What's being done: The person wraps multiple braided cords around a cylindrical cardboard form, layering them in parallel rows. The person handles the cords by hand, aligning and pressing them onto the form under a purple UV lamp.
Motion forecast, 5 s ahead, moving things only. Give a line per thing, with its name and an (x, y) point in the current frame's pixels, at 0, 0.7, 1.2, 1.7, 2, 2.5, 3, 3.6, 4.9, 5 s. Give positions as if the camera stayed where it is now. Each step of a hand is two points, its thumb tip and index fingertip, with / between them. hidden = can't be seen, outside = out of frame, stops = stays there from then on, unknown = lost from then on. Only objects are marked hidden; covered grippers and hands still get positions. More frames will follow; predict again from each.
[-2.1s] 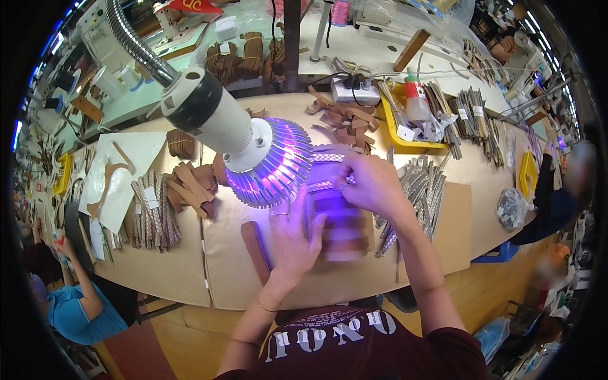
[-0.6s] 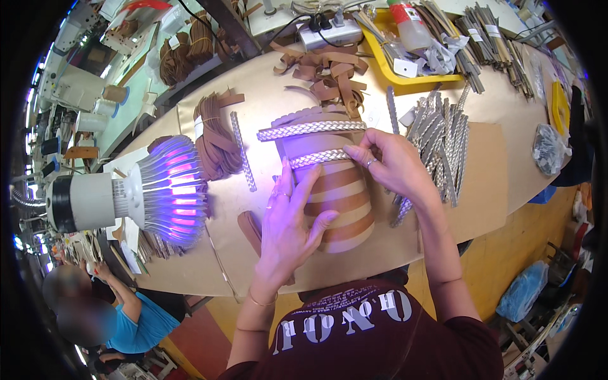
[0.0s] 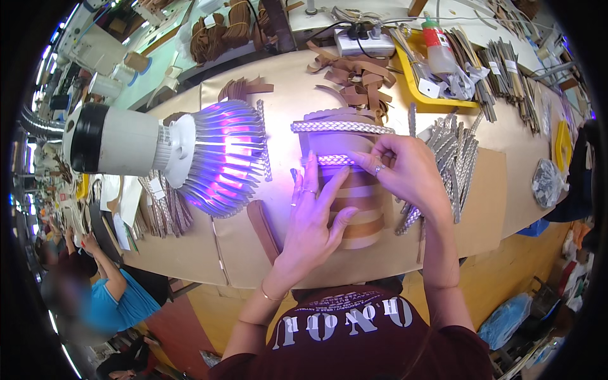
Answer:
silver braided cord: (340, 160) (335, 159) (345, 160) (347, 160) (345, 160) (347, 156) (341, 133) (349, 126) (341, 122) (341, 122)
right hand: (356, 160)/(379, 164) (353, 152)/(372, 155) (368, 155)/(392, 165) (368, 157)/(385, 166) (365, 158)/(383, 168) (360, 154)/(378, 167) (399, 122)/(396, 141) (392, 117)/(388, 120) (455, 190)/(466, 182) (455, 190)/(465, 182)

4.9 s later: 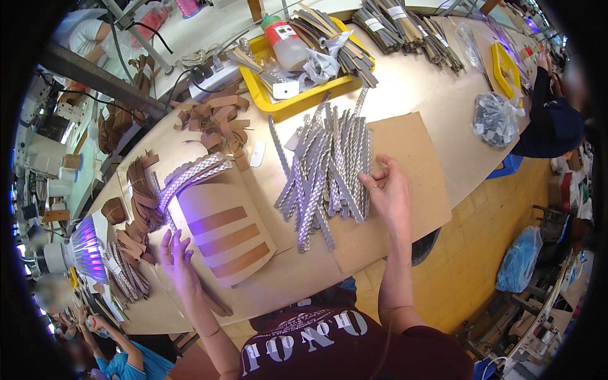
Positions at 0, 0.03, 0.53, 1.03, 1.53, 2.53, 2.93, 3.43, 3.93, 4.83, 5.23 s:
silver braided cord: (367, 171) (367, 171) (377, 166) (382, 163) (265, 228) (369, 211) (240, 215) (187, 228) (195, 213) (181, 257) (199, 207)
silver braided cord: hidden hidden (384, 183) (392, 170) (277, 203) (318, 202) (324, 203) (331, 204) stops
left hand: (176, 239)/(170, 230) (174, 241)/(169, 231) (174, 254)/(171, 242) (188, 267)/(182, 255) (259, 243)/(251, 212) (293, 243)/(279, 198) (229, 272)/(228, 246) (184, 272)/(185, 256) (176, 238)/(159, 215) (196, 292)/(190, 269) (225, 268)/(209, 244)
right hand: (368, 176)/(381, 161) (367, 176)/(380, 162) (378, 171)/(384, 168) (394, 176)/(399, 175) (293, 239)/(294, 233) (361, 220)/(407, 174) (234, 226)/(264, 162) (179, 217)/(194, 146) (215, 211)/(213, 147) (162, 239)/(160, 201) (197, 200)/(209, 203)

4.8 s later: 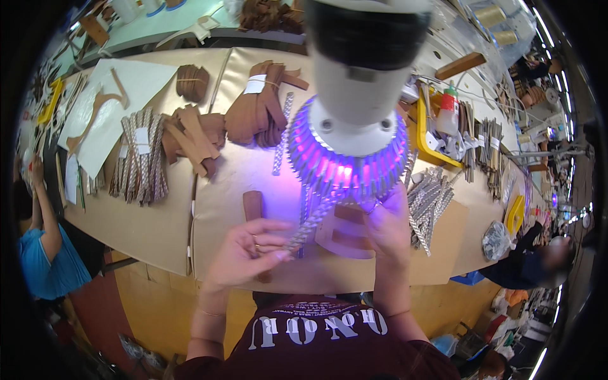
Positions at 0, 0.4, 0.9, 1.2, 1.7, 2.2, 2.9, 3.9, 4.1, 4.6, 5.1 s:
silver braided cord: (323, 209) (411, 189) (374, 188) (368, 189) (364, 188) (366, 189) (370, 191) (368, 193) (365, 193) (366, 195) (369, 190)
left hand: (284, 250)/(289, 222) (367, 244)/(372, 217) (355, 229)/(347, 196) (360, 233)/(352, 198) (359, 235)/(354, 199) (349, 227)/(345, 199) (357, 221)/(345, 185) (359, 246)/(347, 189) (362, 254)/(355, 190) (357, 245)/(352, 191) (365, 243)/(362, 196)
right hand: (359, 186)/(364, 148) (429, 189)/(417, 192) (380, 181)/(391, 163) (371, 181)/(386, 170) (367, 181)/(385, 171) (370, 181)/(389, 171) (388, 187)/(398, 179) (381, 192)/(390, 201) (375, 191)/(382, 199) (387, 200)/(383, 209) (388, 190)/(393, 200)

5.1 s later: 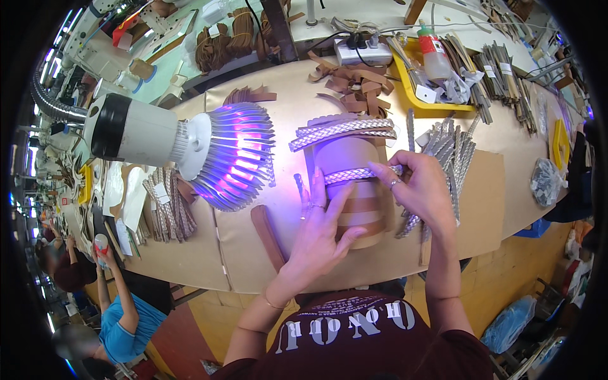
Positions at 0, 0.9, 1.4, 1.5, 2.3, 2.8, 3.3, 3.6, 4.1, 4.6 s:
silver braided cord: (355, 174) (357, 173) (355, 175) (354, 175) (352, 174) (363, 163) (355, 152) (354, 156) (344, 154) (349, 146)
brown leather strip: hidden hidden hidden hidden hidden (362, 169) (355, 157) (354, 160) hidden hidden
left hand: (366, 230)/(350, 182) (371, 233)/(348, 181) (367, 234)/(344, 182) (365, 233)/(341, 182) (368, 245)/(341, 181) (286, 188)/(291, 163) (306, 162)/(296, 149) (326, 192)/(305, 164) (347, 200)/(329, 156) (334, 197)/(312, 156)
right hand: (374, 168)/(390, 176) (389, 166)/(400, 178) (381, 167)/(390, 179) (378, 168)/(386, 179) (374, 169)/(380, 179) (415, 162)/(407, 173) (399, 145)/(397, 158) (397, 149)/(398, 155) (348, 187)/(360, 157) (405, 187)/(408, 170)

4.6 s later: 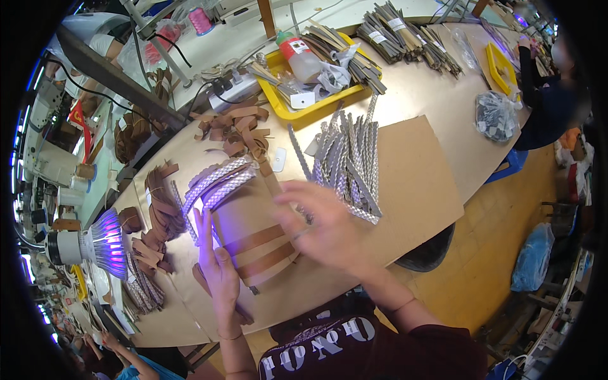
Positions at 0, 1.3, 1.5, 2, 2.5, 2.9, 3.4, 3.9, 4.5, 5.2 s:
silver braided cord: hidden (395, 157) (417, 144) (302, 189) (290, 210) (312, 163) (212, 226) (228, 210) (236, 225) (238, 223)
brown leather strip: (255, 239) (255, 239) (255, 239) (255, 239) (260, 233) (249, 218) (228, 232) (260, 219) stops
left hand: (219, 245)/(206, 212) (226, 277)/(216, 261) (233, 279)/(225, 265) (234, 256)/(231, 244) (239, 243)/(232, 237) (227, 236)/(221, 224) (204, 241)/(199, 227) (238, 252)/(232, 240) (258, 251)/(241, 235) (261, 254)/(240, 234)
right hand: (286, 211)/(285, 193) (395, 141)/(395, 138) (419, 124)/(417, 125) (293, 200)/(295, 187) (285, 224)/(288, 208) (307, 176)/(303, 153) (231, 237)/(208, 212) (228, 209)/(229, 199) (233, 219)/(232, 215) (237, 217)/(232, 213)

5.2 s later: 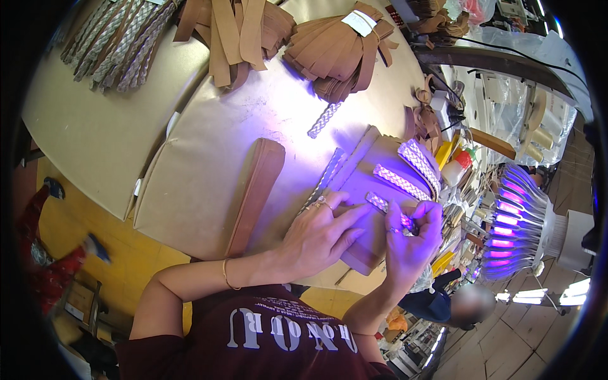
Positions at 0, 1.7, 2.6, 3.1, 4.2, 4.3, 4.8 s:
silver braided cord: (389, 210) (381, 211) (390, 220) (396, 227) (383, 214) (381, 214) (371, 211)
left hand: (355, 233)/(366, 204) (356, 247)/(368, 202) (358, 260)/(383, 220) (359, 261)/(381, 217) (356, 260)/(378, 216) (355, 260)/(377, 215) (349, 265)/(373, 216)
right hand: (393, 204)/(412, 215) (389, 214)/(387, 219) (408, 230)/(402, 238) (411, 242)/(407, 246) (395, 224)/(383, 226) (393, 222)/(381, 224) (380, 215)/(367, 218)

